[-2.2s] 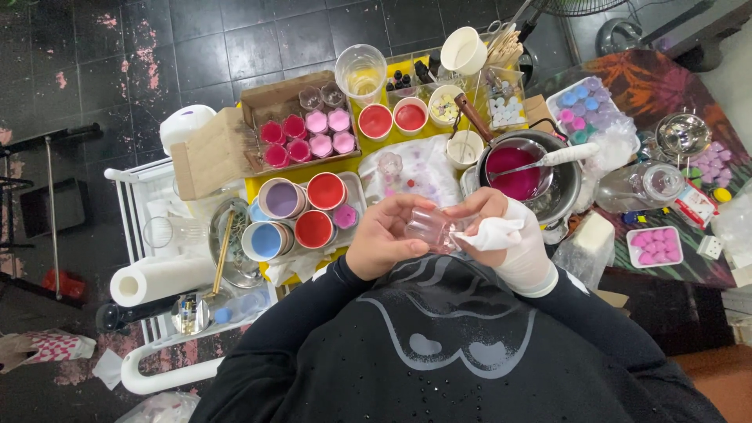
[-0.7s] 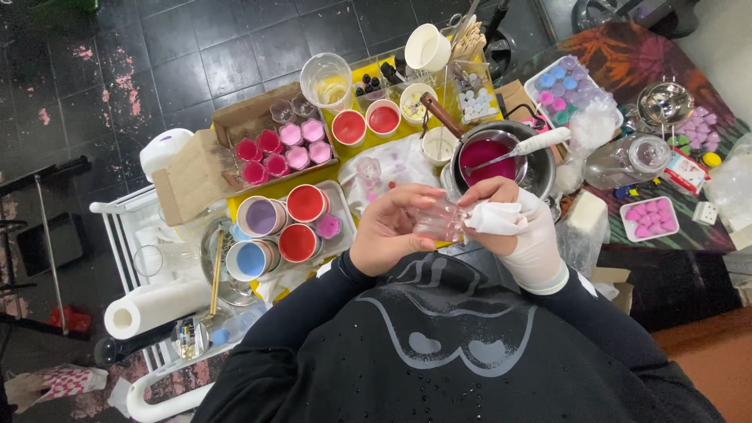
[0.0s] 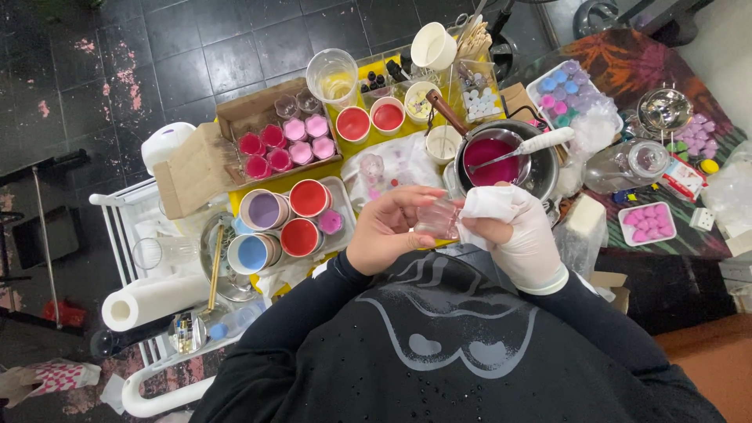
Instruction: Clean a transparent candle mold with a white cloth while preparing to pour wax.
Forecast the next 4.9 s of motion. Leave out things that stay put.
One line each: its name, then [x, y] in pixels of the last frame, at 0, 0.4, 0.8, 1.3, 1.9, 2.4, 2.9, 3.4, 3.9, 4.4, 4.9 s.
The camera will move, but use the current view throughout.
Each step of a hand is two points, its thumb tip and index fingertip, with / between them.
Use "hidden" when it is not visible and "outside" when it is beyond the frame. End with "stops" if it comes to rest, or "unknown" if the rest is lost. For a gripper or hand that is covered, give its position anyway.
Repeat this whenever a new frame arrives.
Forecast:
white cloth: [489, 208] [499, 195] [547, 224] [544, 175] [524, 210] [542, 191] [524, 204] [530, 178] [544, 171] [540, 170] [547, 160]
transparent candle mold: [438, 220] [459, 222] [481, 207] [444, 207] [418, 200] [420, 201] [410, 206] stops
left hand: [428, 243]/[429, 201] [443, 241]/[450, 200] [456, 219]/[474, 180] [427, 219]/[440, 185] [400, 209]/[411, 178] [400, 210]/[411, 178] [392, 215]/[403, 182] [393, 217]/[403, 185] [391, 216]/[403, 184] [398, 218]/[411, 188] [397, 215]/[411, 185]
right hand: [470, 220]/[474, 195] [488, 208]/[488, 185] [526, 219]/[540, 216] [529, 188]/[524, 157] [535, 219]/[529, 203] [533, 200]/[538, 181] [512, 203]/[527, 199] [511, 183]/[520, 175] [527, 177]/[524, 153] [517, 171]/[530, 165] [523, 164]/[528, 145]

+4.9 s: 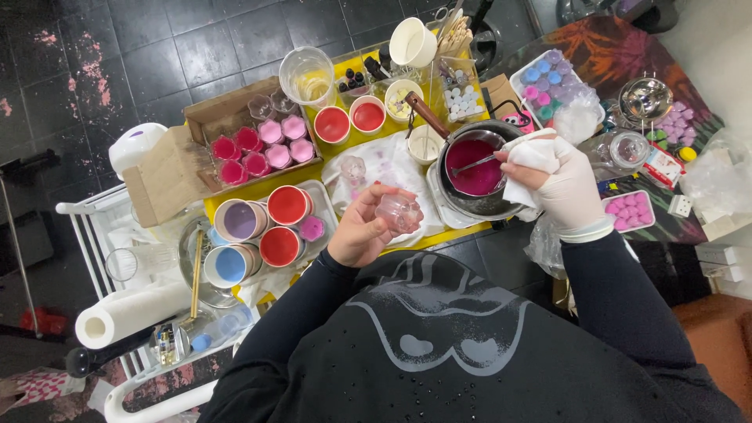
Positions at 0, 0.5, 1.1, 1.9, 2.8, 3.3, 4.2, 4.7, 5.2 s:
white cloth: [530, 162] [528, 157] [518, 191] [428, 245] [392, 247] [407, 252] [414, 256] [413, 246] [434, 257]
transparent candle mold: [399, 213] [403, 214] [403, 212] [393, 232] [376, 249] [375, 241] [376, 246] [391, 253] [390, 256]
left hand: [381, 222]/[394, 191] [384, 224]/[399, 190] [381, 218]/[399, 186] [376, 244]/[385, 209] [358, 247]/[386, 217] [353, 239]/[382, 211] [351, 250]/[372, 217] [384, 258]/[395, 226] [367, 246]/[397, 227]
right hand: [506, 167]/[510, 147] [503, 169]/[522, 141] [514, 182]/[519, 165] [413, 244]/[424, 229] [379, 253]/[390, 238] [401, 267]/[414, 254] [404, 265]/[407, 251] [399, 244]/[394, 230] [427, 251]/[415, 240]

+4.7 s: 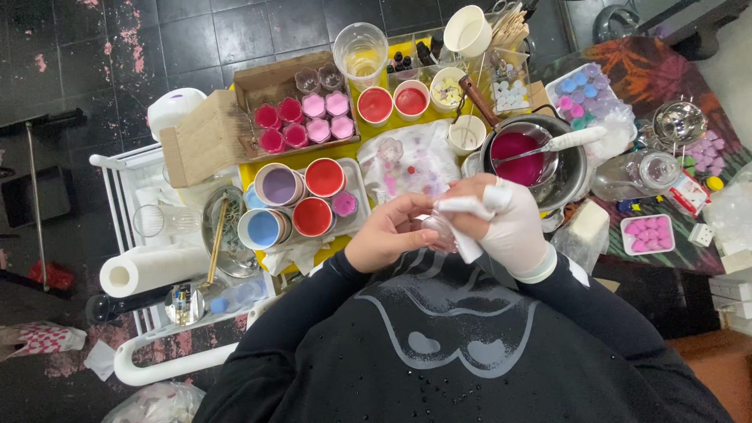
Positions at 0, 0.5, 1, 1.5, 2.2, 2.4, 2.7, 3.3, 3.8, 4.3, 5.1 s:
white cloth: [464, 222] [487, 234] [482, 193] [491, 234] [456, 226] [473, 199] [511, 197] [490, 226] [459, 236] [464, 239] [432, 209]
transparent candle mold: [436, 229] [438, 231] [459, 242] [436, 218] [435, 220] [440, 223] [411, 200] [402, 185] [392, 184] stops
transparent candle mold: [307, 81] [307, 81] [307, 81] [307, 81] [307, 81] [307, 81] [307, 81] [307, 81] hidden hidden [376, 190]
left hand: [428, 233]/[440, 204] [415, 219]/[443, 205] [445, 246]/[458, 213] [415, 216]/[438, 188] [425, 218]/[441, 193] [429, 219]/[443, 195] [426, 213]/[415, 177] [411, 193]/[388, 150] [313, 91]/[290, 68] [321, 90]/[289, 55] [350, 178]/[383, 177]
right hand: [449, 219]/[445, 205] [481, 227]/[469, 216] [484, 175]/[480, 165] [502, 219]/[497, 219] [439, 233]/[431, 212] [479, 172]/[461, 167] [527, 174]/[516, 153] [497, 221]/[488, 188] [461, 222]/[445, 206] [468, 220]/[454, 208] [441, 211]/[446, 202]

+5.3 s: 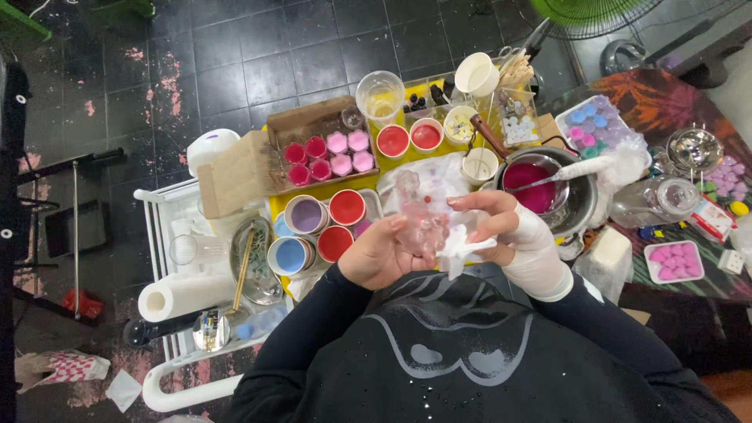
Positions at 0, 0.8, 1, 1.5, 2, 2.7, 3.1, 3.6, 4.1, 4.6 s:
white cloth: [459, 248] [479, 247] [493, 239] [478, 247] [523, 257] [494, 282] [495, 261] [492, 262] [502, 270] [491, 256]
transparent candle mold: [421, 233] [458, 242] [460, 241] [454, 251] [464, 244] [473, 255] [460, 256] stops
left hand: [401, 216]/[437, 215] [472, 258]/[467, 217] [468, 262]/[459, 208] [469, 270]/[467, 230] [457, 270]/[455, 225] [446, 234]/[479, 236] [445, 236]/[478, 239] [442, 237]/[466, 230] [433, 228]/[466, 234] [443, 233]/[466, 232]
right hand: [473, 250]/[479, 247] [489, 222]/[473, 221] [508, 213]/[478, 219] [475, 228]/[473, 219] [527, 250]/[521, 246] [466, 287]/[498, 255] [485, 257]/[498, 237] [480, 258]/[490, 242] [492, 272]/[500, 259] [475, 260]/[484, 241]

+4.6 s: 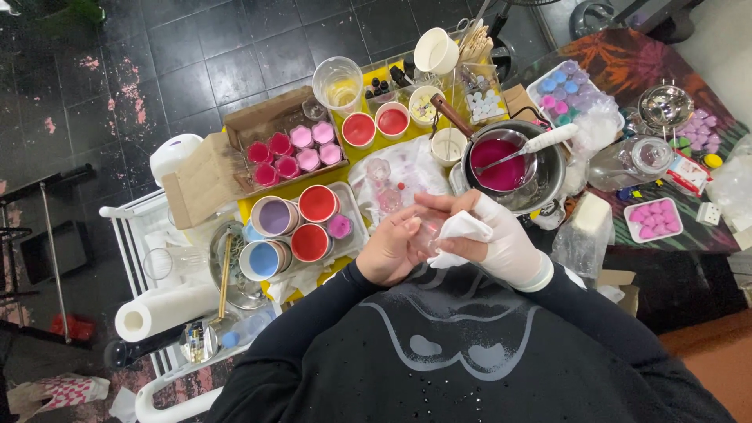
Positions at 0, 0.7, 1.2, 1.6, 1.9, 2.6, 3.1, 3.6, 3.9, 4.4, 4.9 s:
white cloth: [461, 237] [476, 195] [461, 226] [523, 217] [526, 226] [505, 234] [484, 238] [488, 229] [485, 222] [458, 212] [447, 214]
transparent candle mold: [427, 236] [445, 247] [439, 242] [403, 205] [401, 199] [408, 178] [412, 164] stops
transparent candle mold: [315, 108] [315, 108] [315, 108] [315, 108] [315, 108] [315, 108] hidden hidden hidden [394, 172] [426, 218]
left hand: [415, 218]/[440, 214] [433, 228]/[456, 225] [443, 241]/[454, 229] [412, 214]/[401, 182] [412, 212]/[394, 183] [413, 179]/[391, 140] [315, 104]/[304, 96] [323, 107]/[305, 90] [312, 106]/[284, 88] [380, 173]/[392, 154] [455, 240]/[436, 193]
right hand: [445, 243]/[453, 223] [476, 170]/[453, 167] [444, 230]/[433, 205] [525, 194]/[496, 190] [527, 203]/[498, 198] [501, 217]/[480, 210] [482, 217]/[461, 215] [484, 213]/[466, 209] [481, 208]/[464, 206] [449, 219]/[455, 205] [445, 209]/[440, 185]

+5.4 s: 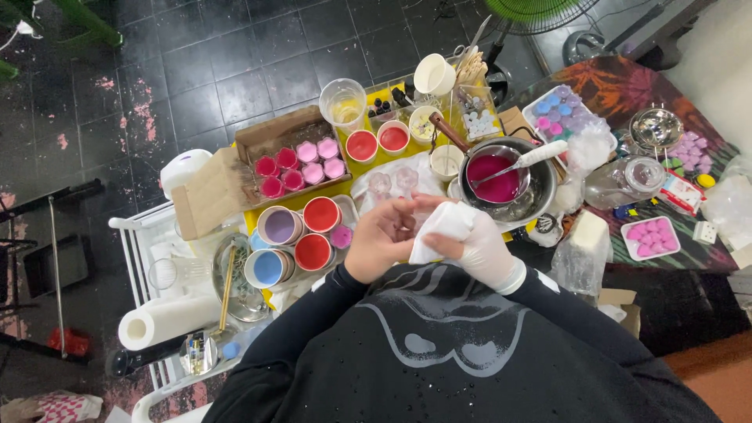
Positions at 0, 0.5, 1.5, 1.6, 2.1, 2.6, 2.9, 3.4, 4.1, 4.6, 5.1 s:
white cloth: [443, 230] [468, 211] [452, 243] [452, 243] [467, 211] [456, 236] [454, 245] [453, 232] [480, 240] [497, 238] [470, 241]
transparent candle mold: [417, 228] [433, 234] [419, 237] [419, 235] [423, 243] [421, 230] [420, 239] [417, 235] [430, 243] [429, 241] [425, 233]
left hand: [424, 244]/[419, 207] [430, 249]/[427, 213] [404, 230]/[422, 216] [406, 229]/[423, 216] [405, 230]/[435, 220] [405, 232]/[418, 211] [403, 236]/[421, 220] [401, 233]/[413, 216] [405, 234]/[431, 218] [403, 236]/[439, 215] [400, 238]/[423, 210]
right hand: [427, 237]/[419, 205] [463, 197]/[446, 201] [443, 244]/[436, 225] [444, 243]/[437, 225] [470, 201]/[454, 198] [439, 240]/[455, 223] [443, 250]/[453, 243] [444, 238]/[458, 230] [493, 237]/[499, 236] [514, 230]/[516, 247] [478, 256]/[481, 238]

